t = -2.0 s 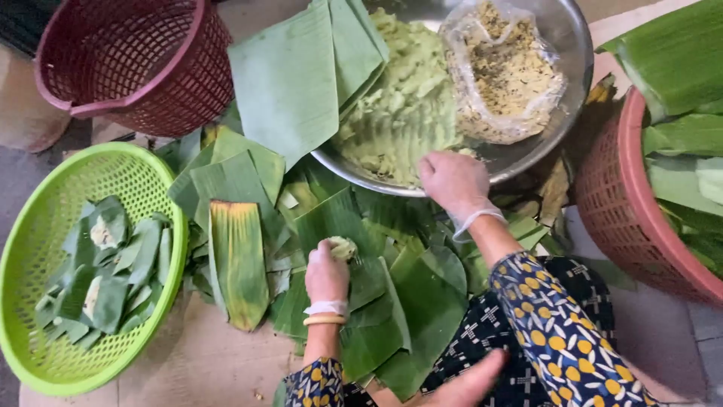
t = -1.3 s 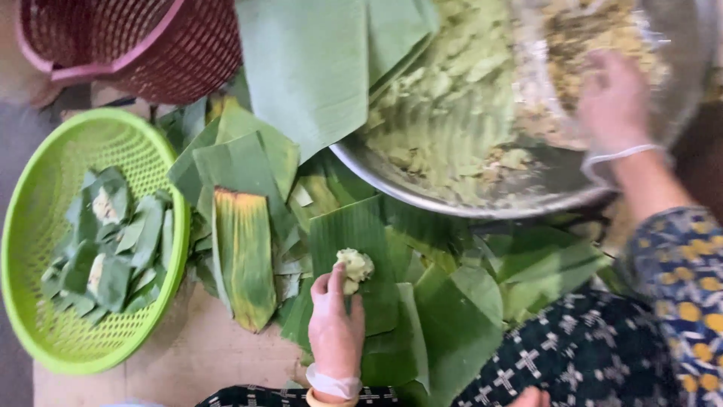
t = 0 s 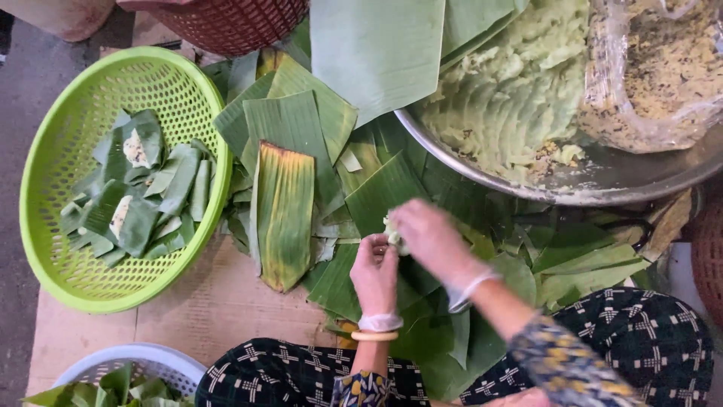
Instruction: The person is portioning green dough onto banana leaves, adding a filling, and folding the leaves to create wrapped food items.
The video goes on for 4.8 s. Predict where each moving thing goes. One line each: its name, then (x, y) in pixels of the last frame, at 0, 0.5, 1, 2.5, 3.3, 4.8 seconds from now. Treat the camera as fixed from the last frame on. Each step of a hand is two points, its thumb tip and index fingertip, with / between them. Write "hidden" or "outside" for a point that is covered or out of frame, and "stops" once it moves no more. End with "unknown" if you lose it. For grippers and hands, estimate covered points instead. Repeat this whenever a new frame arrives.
left hand: (394, 249)/(388, 238) (395, 237)/(389, 232) (393, 247)/(387, 234) (352, 243)/(351, 233) (400, 300)/(403, 295) (428, 310)/(419, 310)
right hand: (401, 226)/(394, 219) (405, 239)/(399, 234) (416, 230)/(410, 225) (359, 208)/(368, 168) (401, 246)/(397, 188) (360, 195)/(372, 161)

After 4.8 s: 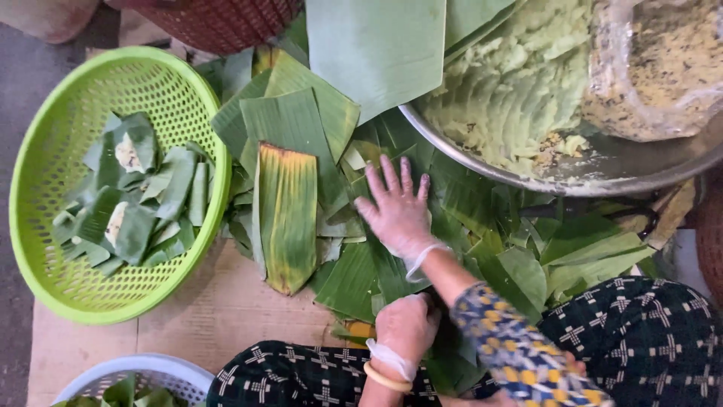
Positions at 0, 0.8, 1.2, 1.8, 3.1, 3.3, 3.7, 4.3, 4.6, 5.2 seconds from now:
green dough portion: (404, 236) (404, 236) (404, 236) (393, 229) (427, 235) (424, 232) (410, 234) (410, 234) (410, 234) (401, 235)
left hand: (431, 311)/(422, 312) (440, 316)/(430, 317) (377, 273)/(378, 268) (374, 239)/(372, 230) (430, 220)/(408, 183) (430, 216)/(410, 179) (353, 254)/(352, 228) (380, 239)/(379, 208) (380, 240)/(380, 219) (373, 267)/(369, 245)
right hand: (359, 197)/(369, 162) (355, 215)/(359, 177) (390, 220)/(390, 182) (387, 244)/(377, 215) (493, 180)/(495, 172) (494, 173)/(490, 167) (543, 187)/(526, 175) (510, 184)/(507, 172) (532, 188)/(520, 180) (424, 244)/(423, 243)

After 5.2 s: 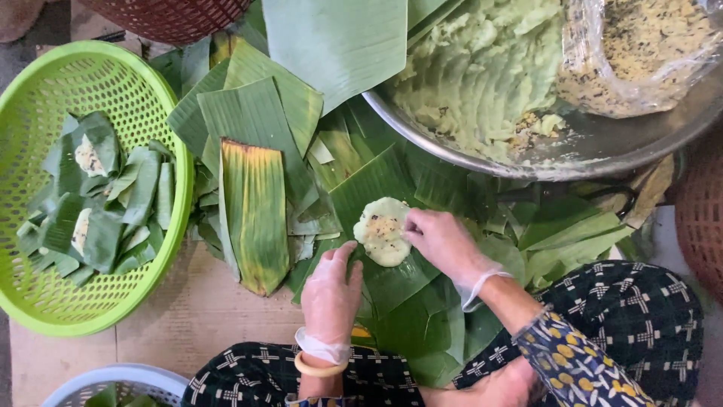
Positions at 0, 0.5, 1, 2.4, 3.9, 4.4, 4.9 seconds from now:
banana leaf wrapper: (385, 228) (385, 228) (385, 229) (378, 245) (392, 241) (393, 240) (393, 253)
left hand: (356, 266)/(351, 243) (358, 274)/(351, 263) (380, 293)/(377, 278) (350, 246)/(332, 208) (378, 321)/(365, 310) (384, 312)/(368, 307) (380, 309)/(366, 311)
right hand: (408, 239)/(407, 238) (344, 233)/(340, 193) (427, 296)/(410, 244) (374, 206)/(375, 211) (346, 247)/(344, 206) (349, 244)/(344, 208) (359, 257)/(353, 220)

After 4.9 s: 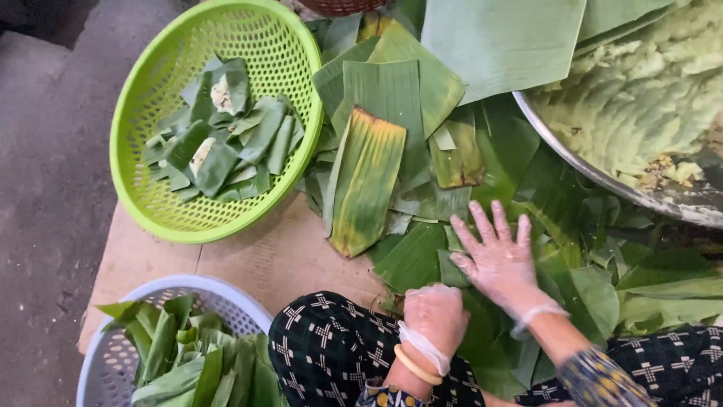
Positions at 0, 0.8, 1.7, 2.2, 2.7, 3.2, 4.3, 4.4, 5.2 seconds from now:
banana leaf wrapper: (486, 258) (476, 212) (266, 98) stops
small banana leaf piece: hidden hidden (526, 269) (542, 246) (418, 162) (439, 160) (522, 161) stops
ribbed banana leaf piece: hidden hidden hidden (661, 228) (570, 255) (543, 246) (549, 226) (542, 212) (542, 212)
left hand: (458, 309)/(444, 307) (481, 309)/(469, 316) (478, 286)/(477, 272) (513, 259)/(501, 221) (399, 195)/(374, 177) (414, 201)/(397, 185) (545, 273)/(549, 229) (571, 326)/(578, 279) (539, 244)/(533, 233)
right hand: (455, 253)/(459, 214) (459, 193)/(456, 185) (585, 258)/(583, 244) (686, 218)/(685, 209) (604, 236)/(593, 216) (571, 229)/(572, 217) (679, 213)/(696, 216) (681, 212)/(700, 218) (716, 210)/(695, 214)

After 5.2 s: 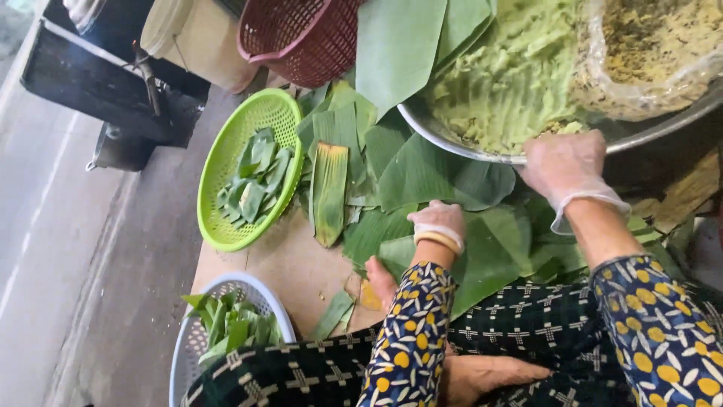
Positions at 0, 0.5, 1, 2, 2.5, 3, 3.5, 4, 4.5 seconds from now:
ribbed banana leaf piece: (424, 177) (424, 177) (424, 177) (424, 177) (424, 177) (407, 192) (414, 197) (413, 183) (413, 183)
large dark banana leaf piece: (480, 258) (480, 258) (455, 258) (475, 243) (499, 269) stops
left hand: (451, 221)/(452, 216) (445, 212)/(442, 215) (453, 220)/(443, 206) (444, 236)/(452, 229) (392, 159)/(383, 133) (374, 200)/(368, 185) (385, 195)/(382, 189) (387, 194)/(384, 191) (432, 212)/(414, 193)
right hand: (533, 159)/(538, 168) (507, 166)/(505, 168) (520, 170)/(525, 154) (538, 160)/(552, 154) (511, 144)/(524, 142) (524, 104)/(527, 94) (494, 146)/(501, 134) (461, 144)/(473, 142) (503, 142)/(504, 139)

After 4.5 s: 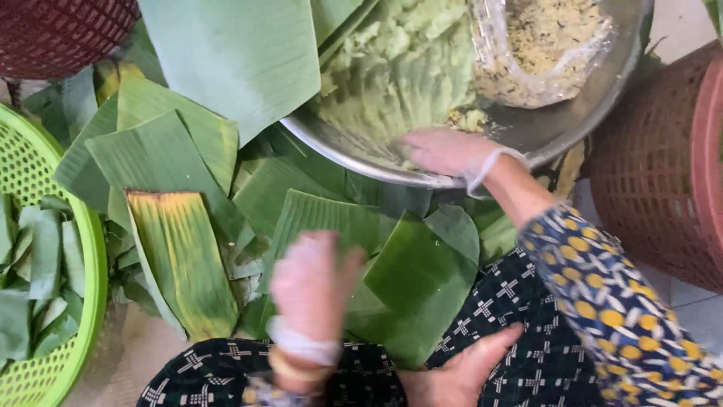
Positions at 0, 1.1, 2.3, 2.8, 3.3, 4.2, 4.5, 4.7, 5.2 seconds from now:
green dough portion: hidden hidden (393, 70) (406, 74) (399, 81) (392, 89) (395, 102) (397, 99) (405, 82)
left hand: (353, 258)/(325, 245) (394, 174)/(397, 183) (375, 56)/(405, 40) (418, 56)/(411, 35) (402, 64)/(398, 45) (363, 71)/(384, 57) (377, 77)/(392, 66) (379, 75)/(382, 58) (353, 67)/(377, 44)
right hand: (406, 153)/(397, 143) (414, 165)/(413, 139) (409, 87)/(399, 46) (421, 95)/(414, 85) (512, 34)/(505, 20) (410, 96)/(396, 89) (402, 102)/(396, 102) (415, 75)/(420, 53) (411, 74)/(415, 31)

